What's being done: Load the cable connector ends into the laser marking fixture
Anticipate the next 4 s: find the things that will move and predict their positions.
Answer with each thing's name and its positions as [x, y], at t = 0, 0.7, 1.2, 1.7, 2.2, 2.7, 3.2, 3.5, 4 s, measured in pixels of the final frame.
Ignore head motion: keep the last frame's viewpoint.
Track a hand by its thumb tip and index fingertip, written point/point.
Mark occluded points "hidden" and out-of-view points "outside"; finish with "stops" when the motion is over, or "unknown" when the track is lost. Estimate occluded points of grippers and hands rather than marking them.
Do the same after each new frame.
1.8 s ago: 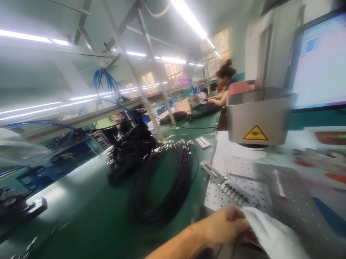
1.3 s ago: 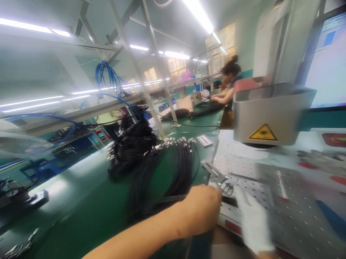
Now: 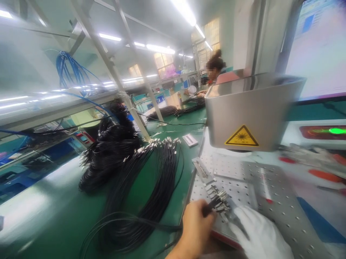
small bunch of black cables with metal connectors: [159, 226] [159, 223] [159, 225] [157, 221] [157, 222] [156, 221] [156, 221] stops
grooved metal fixture base: [223, 202] [223, 203] [221, 201] [221, 198] [221, 199] [220, 197] stops
left hand: [211, 214]/[207, 219] [212, 218]/[212, 217] [211, 210]/[208, 217] [208, 206]/[204, 210] [206, 209]/[205, 214] [208, 209]/[203, 212] [207, 204]/[204, 205] [208, 205]/[204, 208] [211, 206]/[208, 209]
right hand: [239, 221]/[237, 214] [247, 222]/[226, 209] [241, 219]/[227, 209] [240, 214]/[228, 206] [244, 216]/[227, 208] [233, 213]/[218, 204] [231, 211]/[216, 203] [230, 208]/[217, 204] [227, 212]/[217, 205]

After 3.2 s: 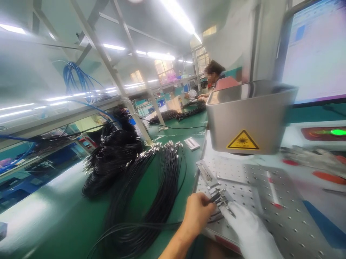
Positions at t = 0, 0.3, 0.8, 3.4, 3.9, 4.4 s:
small bunch of black cables with metal connectors: [161, 226] [162, 225] [163, 225] [166, 219] stops
left hand: [212, 209]/[209, 210] [212, 209]/[209, 213] [216, 210]/[213, 213] [209, 198]/[210, 200] [208, 199]/[210, 201] [211, 201]/[210, 201]
right hand: [237, 216]/[221, 207] [235, 213]/[222, 209] [233, 218]/[221, 209] [227, 201]/[223, 198] [228, 207]/[221, 201] [231, 203]/[219, 200]

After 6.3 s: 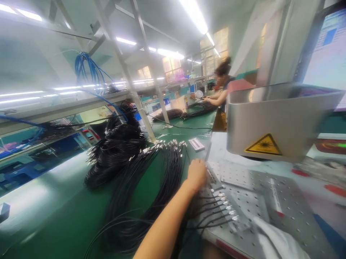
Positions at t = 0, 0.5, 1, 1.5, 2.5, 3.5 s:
small bunch of black cables with metal connectors: [187, 223] [187, 223] [179, 223] [172, 220] [171, 223] [196, 228]
grooved metal fixture base: [227, 207] [227, 207] [227, 207] [223, 206] [224, 208] [235, 195]
slotted metal fixture cover plate: [211, 175] [211, 174] [229, 206] [224, 202] [226, 204] [235, 191]
left hand: [206, 168]/[205, 166] [208, 168]/[204, 159] [205, 209]/[205, 206] [212, 206]/[214, 207] [211, 212]/[212, 206] [219, 225]/[226, 212]

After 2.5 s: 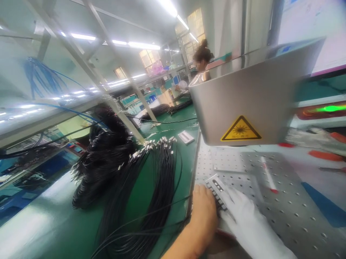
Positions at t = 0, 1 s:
small bunch of black cables with metal connectors: [173, 223] [198, 221]
grooved metal fixture base: [221, 198] [229, 181]
slotted metal fixture cover plate: [221, 194] [229, 178]
left hand: [208, 205]/[209, 198] [217, 216]/[223, 201]
right hand: [228, 206]/[219, 190] [251, 193]/[229, 181]

